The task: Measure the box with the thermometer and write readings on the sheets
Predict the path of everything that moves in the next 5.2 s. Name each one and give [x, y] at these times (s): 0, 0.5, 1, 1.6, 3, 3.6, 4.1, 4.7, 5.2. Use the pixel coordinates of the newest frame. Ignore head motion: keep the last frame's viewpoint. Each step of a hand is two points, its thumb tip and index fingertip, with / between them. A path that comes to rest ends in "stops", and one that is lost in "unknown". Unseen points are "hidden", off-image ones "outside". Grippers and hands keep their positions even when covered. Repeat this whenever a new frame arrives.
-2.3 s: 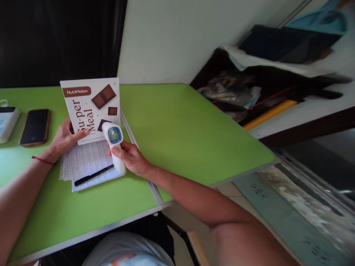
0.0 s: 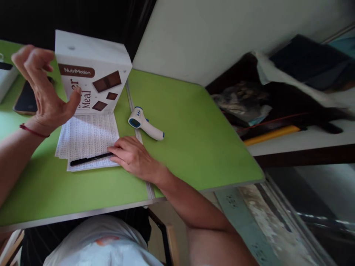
black pen: [93, 158] [166, 129] [141, 139] [136, 140] [139, 141] [140, 140] stops
left hand: [79, 86]/[51, 58] [112, 145]/[108, 147] [105, 158]/[116, 155] [107, 160]/[118, 154] [106, 161]/[117, 154] [109, 160]/[118, 149] stops
right hand: [109, 158]/[107, 154] [138, 126]/[140, 126] [119, 139]/[122, 144] [117, 140]/[120, 145] [120, 140]/[123, 145] [121, 139]/[123, 145] stops

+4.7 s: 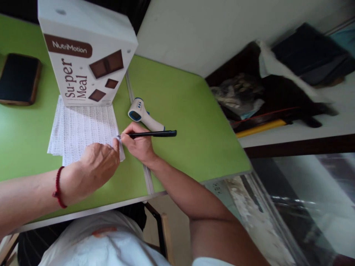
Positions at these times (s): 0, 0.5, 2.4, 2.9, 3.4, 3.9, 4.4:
white Su-per Meal box: [87, 56] [87, 56] hidden [92, 59] [104, 67] stops
white and blue infrared thermometer: [144, 115] [144, 115] [144, 115] [139, 112] [128, 119] [125, 119] [122, 121]
black pen: [148, 134] [146, 135] [93, 140] stops
right hand: [123, 133]/[126, 140] [121, 133]/[124, 139] [137, 113]/[136, 108] [140, 123]/[142, 119] [123, 126]/[120, 130] [119, 124]/[118, 130] [116, 128]/[115, 129]

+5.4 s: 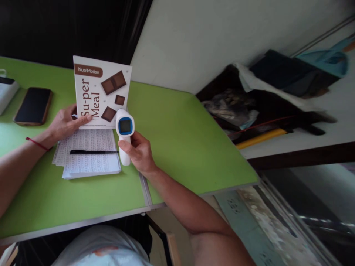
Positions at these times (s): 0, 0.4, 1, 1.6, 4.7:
white Su-per Meal box: [101, 93] [100, 91] [92, 88] [95, 92] [95, 92]
white and blue infrared thermometer: [125, 134] [129, 122] [133, 127] [135, 131] [135, 131]
black pen: [94, 152] [94, 152] [94, 152] [162, 127] [139, 151]
left hand: [93, 117]/[87, 112] [91, 116]/[79, 103] [85, 112]/[73, 99] [108, 161]/[111, 160] [112, 175]/[120, 160]
right hand: [118, 141]/[122, 139] [126, 136]/[130, 123] [128, 137]/[128, 127] [130, 135]/[132, 137] [116, 151]/[120, 155]

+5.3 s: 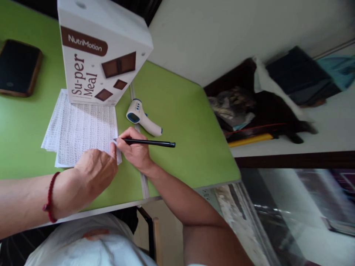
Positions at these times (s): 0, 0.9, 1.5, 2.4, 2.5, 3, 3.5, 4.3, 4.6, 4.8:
white Su-per Meal box: [103, 57] [103, 57] [103, 57] [103, 57] [103, 57] [101, 52] [115, 62] [118, 65] stops
white and blue infrared thermometer: [141, 118] [141, 118] [141, 118] [141, 118] [141, 118] [137, 113] [155, 116] [127, 125] stops
black pen: [145, 142] [147, 140] [147, 140] [155, 125] [130, 118] [97, 134] stops
left hand: [102, 165]/[114, 153] [109, 166]/[120, 149] [104, 164]/[118, 151] [80, 118]/[63, 122] [75, 103]/[47, 103] [84, 93]/[66, 65] [100, 99]/[89, 91] [102, 103]/[90, 92] stops
right hand: [117, 138]/[121, 144] [120, 138]/[122, 143] [119, 137]/[122, 143] [133, 123]/[129, 119] [126, 124]/[123, 119] [132, 121]/[136, 109] [146, 121]/[136, 115] [119, 129]/[116, 131] stops

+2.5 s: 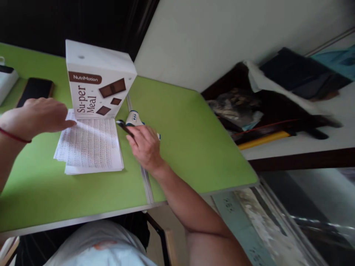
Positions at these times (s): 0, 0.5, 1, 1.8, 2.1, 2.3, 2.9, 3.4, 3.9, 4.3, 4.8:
white Su-per Meal box: [99, 81] [100, 83] [110, 89] [113, 90] [115, 90] [114, 90] [114, 90] [114, 90] [114, 90] [109, 84] [102, 82]
white and blue infrared thermometer: [135, 120] [136, 124] [148, 125] [124, 135] [125, 135] [125, 135] [125, 135] [125, 134] [126, 134] [130, 131] [138, 123]
black pen: [126, 129] [100, 144] stops
left hand: [82, 120]/[61, 122] [89, 111]/[75, 91] [102, 115]/[93, 109] [103, 119]/[94, 110] [102, 119]/[94, 110] [102, 119]/[95, 109] [103, 118]/[95, 110] [103, 119]/[95, 111] [104, 120]/[97, 110] [101, 112]/[92, 102] [92, 111]/[80, 92]
right hand: [127, 134]/[123, 130] [133, 130]/[135, 120] [141, 130]/[133, 125] [119, 139]/[117, 141] [118, 139]/[116, 141] [119, 139]/[115, 140] [118, 139]/[116, 141] [118, 139]/[117, 141] [119, 139]/[118, 141] [122, 137]/[123, 139] [137, 132]/[139, 121]

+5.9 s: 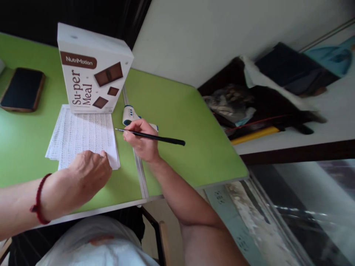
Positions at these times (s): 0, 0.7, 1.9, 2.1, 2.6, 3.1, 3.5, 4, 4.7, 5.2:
black pen: [151, 137] [141, 139] [139, 147] [139, 147] [139, 146] [141, 146] [140, 146] [145, 145] [145, 145] [142, 146]
left hand: [92, 169]/[99, 166] [99, 166]/[111, 154] [103, 168]/[113, 155] [104, 166]/[114, 155] [109, 169]/[117, 155] [101, 165]/[112, 153] [100, 165]/[114, 155] stops
right hand: [124, 131]/[127, 132] [119, 141]/[122, 145] [117, 144]/[121, 149] [118, 144]/[122, 149] [118, 143]/[122, 148] stops

